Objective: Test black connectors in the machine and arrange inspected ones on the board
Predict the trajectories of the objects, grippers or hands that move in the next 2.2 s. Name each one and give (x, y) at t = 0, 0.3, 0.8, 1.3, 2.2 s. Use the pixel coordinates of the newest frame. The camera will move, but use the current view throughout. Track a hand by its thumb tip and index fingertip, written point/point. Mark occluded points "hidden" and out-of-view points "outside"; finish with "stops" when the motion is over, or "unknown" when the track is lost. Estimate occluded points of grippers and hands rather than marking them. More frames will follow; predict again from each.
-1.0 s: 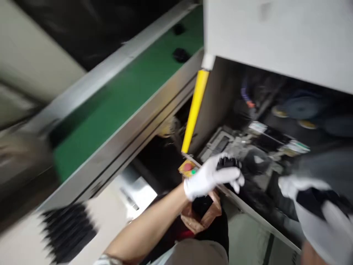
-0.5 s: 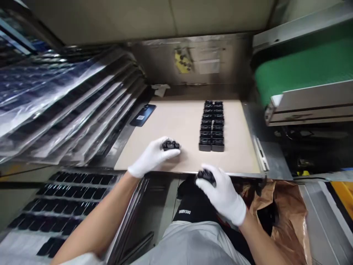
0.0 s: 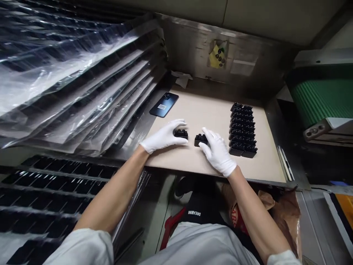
black connector: (236, 149) (237, 147) (234, 157) (346, 198) outside
black connector: (249, 151) (250, 149) (256, 162) outside hidden
left hand: (188, 142)/(186, 128) (235, 157)/(238, 143) (244, 168)/(241, 155) unknown
right hand: (202, 145)/(201, 131) (251, 156)/(254, 145) (257, 168)/(261, 157) unknown

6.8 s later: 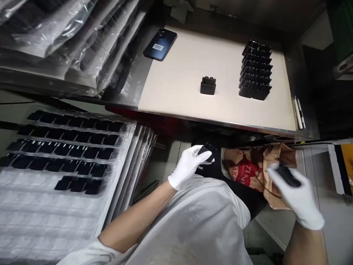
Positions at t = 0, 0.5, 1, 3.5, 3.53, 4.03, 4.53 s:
black connector: (206, 152) (201, 145) (195, 149) outside (6, 188) (28, 185) (28, 185)
black connector: (208, 86) (208, 86) (208, 86) (208, 86) (208, 86) (210, 84) (180, 147)
black air gun with thin nozzle: (287, 176) (239, 161) (235, 162) (232, 167) (233, 167) (245, 178) (228, 168)
left hand: (213, 151)/(211, 152) (203, 147)/(201, 144) (196, 151)/(197, 150) (23, 172)/(28, 167) (23, 172)/(28, 167) (215, 92)/(209, 88) (185, 150)/(185, 144)
right hand: (258, 176)/(259, 173) (238, 164)/(245, 170) (231, 162)/(237, 171) (225, 169)/(228, 162) (225, 169)/(228, 162) (238, 177)/(237, 170) (229, 166)/(231, 172)

